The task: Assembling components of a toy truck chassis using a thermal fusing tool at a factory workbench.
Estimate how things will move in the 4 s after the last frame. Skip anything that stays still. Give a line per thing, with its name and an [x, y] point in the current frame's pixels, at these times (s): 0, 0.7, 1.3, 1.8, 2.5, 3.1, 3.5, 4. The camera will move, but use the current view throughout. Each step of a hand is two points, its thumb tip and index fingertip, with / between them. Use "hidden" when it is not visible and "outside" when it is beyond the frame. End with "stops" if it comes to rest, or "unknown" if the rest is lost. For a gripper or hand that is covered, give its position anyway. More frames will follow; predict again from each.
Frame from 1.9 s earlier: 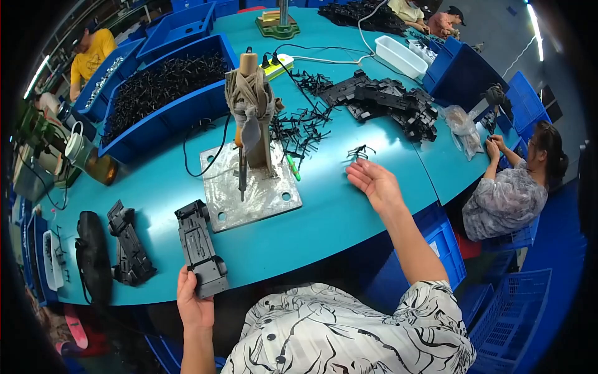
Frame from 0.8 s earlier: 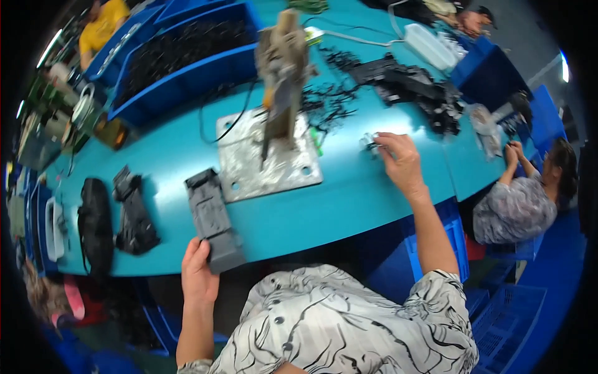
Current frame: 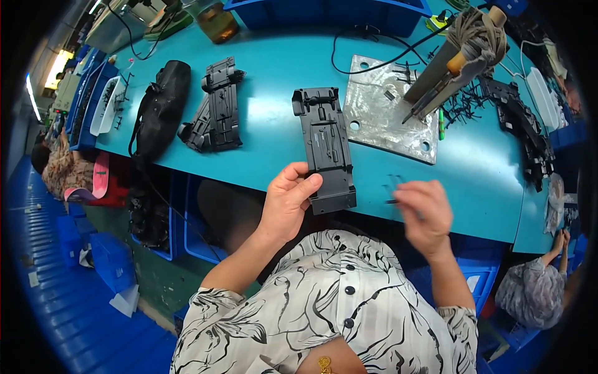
black plastic toy truck chassis: [325, 150] [297, 135] [302, 137] [306, 138] [305, 138] [306, 140] [309, 147] [333, 148]
small thin black plastic branched part: [396, 191] [305, 138] [307, 170] [314, 172] [314, 173] [316, 172] [316, 179] hidden
left hand: [317, 176]/[319, 168] [293, 164]/[294, 156] [295, 169]/[299, 163] [297, 177]/[301, 171] [300, 181]/[303, 175] [297, 180]/[295, 175] [298, 188]/[297, 183] [312, 193]/[313, 182]
right hand: [403, 200]/[401, 194] [331, 143]/[314, 133] [326, 184]/[317, 176] [326, 191]/[317, 182] [329, 196]/[317, 187] [330, 184]/[332, 180] [329, 189]/[336, 189] [323, 185]/[321, 176]

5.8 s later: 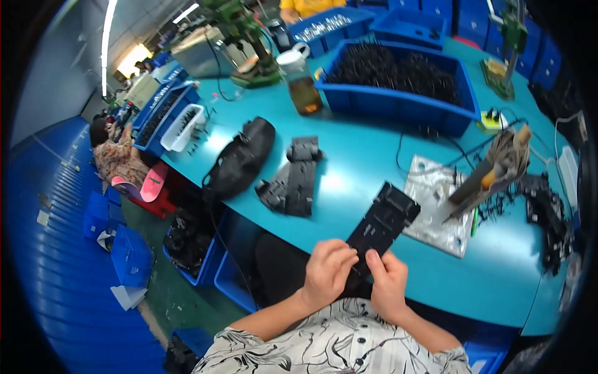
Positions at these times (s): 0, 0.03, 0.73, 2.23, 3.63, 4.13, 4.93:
black plastic toy truck chassis: [377, 232] [378, 231] [360, 235] [445, 246] [450, 235] stops
left hand: [352, 257]/[350, 249] [355, 259]/[353, 251] [336, 264]/[348, 255] [420, 208]/[425, 225] [426, 194]/[434, 211] [428, 193]/[433, 214] [425, 193]/[430, 214]
right hand: [370, 252]/[370, 268] [370, 253]/[370, 267] [366, 265]/[365, 252] [435, 258]/[434, 241] [440, 247]/[439, 231] stops

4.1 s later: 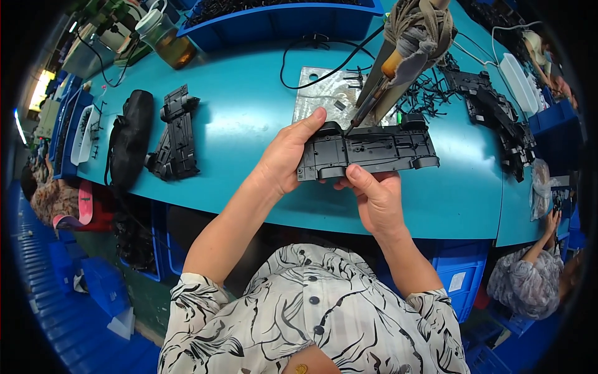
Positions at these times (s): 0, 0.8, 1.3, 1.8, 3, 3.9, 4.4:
black plastic toy truck chassis: [367, 151] [366, 149] [365, 148] [365, 149] [355, 143] stops
left hand: [321, 106]/[339, 130] [320, 107]/[336, 131] [319, 107]/[334, 130] [321, 107]/[336, 130] [315, 99]/[330, 112] [318, 92]/[332, 105] [319, 90]/[331, 105]
right hand: [352, 168]/[348, 150] [351, 166]/[349, 150] [347, 165]/[347, 148] [347, 167]/[348, 148] [346, 160]/[341, 152] [343, 155]/[339, 147] [342, 155]/[341, 144]

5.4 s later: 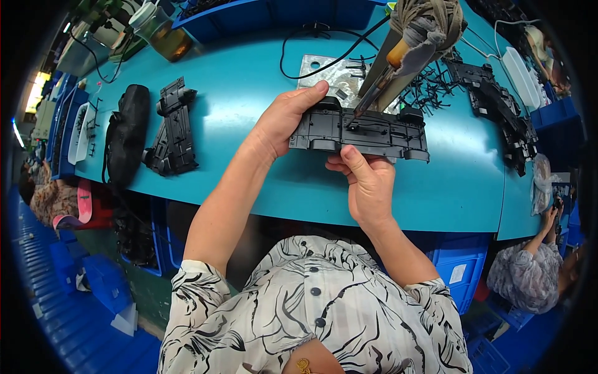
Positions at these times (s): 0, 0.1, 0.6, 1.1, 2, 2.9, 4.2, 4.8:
black plastic toy truck chassis: [360, 132] [360, 131] [360, 129] [358, 129] [361, 124] stops
right hand: [348, 148]/[342, 145] [349, 148]/[342, 145] [350, 147]/[342, 144] [348, 146]/[341, 142] [362, 135]/[344, 131] [363, 133]/[343, 129] [362, 130]/[344, 129] [361, 135]/[343, 134]

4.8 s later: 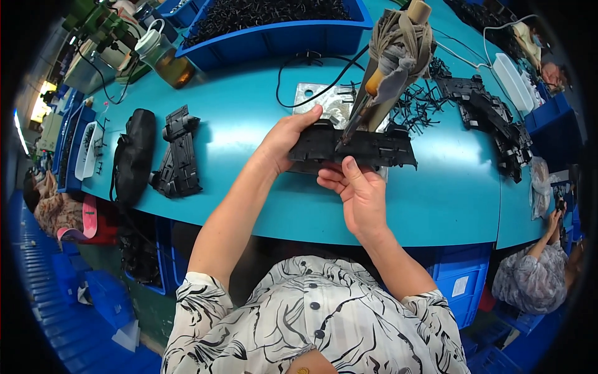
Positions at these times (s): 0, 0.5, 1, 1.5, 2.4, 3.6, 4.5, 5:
black plastic toy truck chassis: [353, 147] [312, 193] [254, 199] [240, 227] [278, 251] [274, 223] [319, 221] [322, 213]
left hand: [319, 107]/[332, 123] [270, 162]/[282, 176] [180, 199]/[196, 186] [219, 200]/[225, 186] [259, 226]/[260, 220] [257, 214]/[262, 196] [310, 168]/[317, 172] [324, 150]/[331, 159]
right hand: [352, 159]/[335, 158] [308, 206]/[296, 211] [248, 215]/[238, 202] [278, 201]/[266, 192] [288, 219]/[292, 217] [267, 228]/[275, 193] [359, 188]/[349, 179] [371, 180]/[360, 178]

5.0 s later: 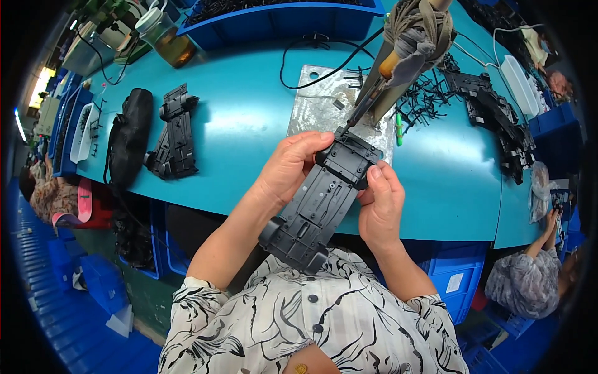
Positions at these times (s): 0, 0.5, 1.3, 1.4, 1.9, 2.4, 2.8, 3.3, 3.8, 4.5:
black plastic toy truck chassis: [322, 200] [318, 196] [315, 198] [314, 197] [311, 197] [310, 196] [306, 195] [310, 195] [312, 193] [305, 189]
left hand: [327, 134]/[334, 144] [324, 128]/[333, 141] [323, 125]/[334, 140] [323, 124]/[334, 140] [325, 122]/[334, 140] [325, 123]/[332, 141] [322, 122]/[333, 138] [327, 122]/[333, 140] [324, 123]/[331, 138] [301, 124]/[313, 132]
right hand: [374, 168]/[363, 166] [372, 164]/[364, 161] [375, 159]/[365, 165] [375, 157]/[366, 165] [377, 158]/[362, 165] [375, 161]/[362, 168] [373, 164]/[358, 167] [375, 164]/[361, 171] [375, 162]/[357, 159] [358, 153]/[345, 147]

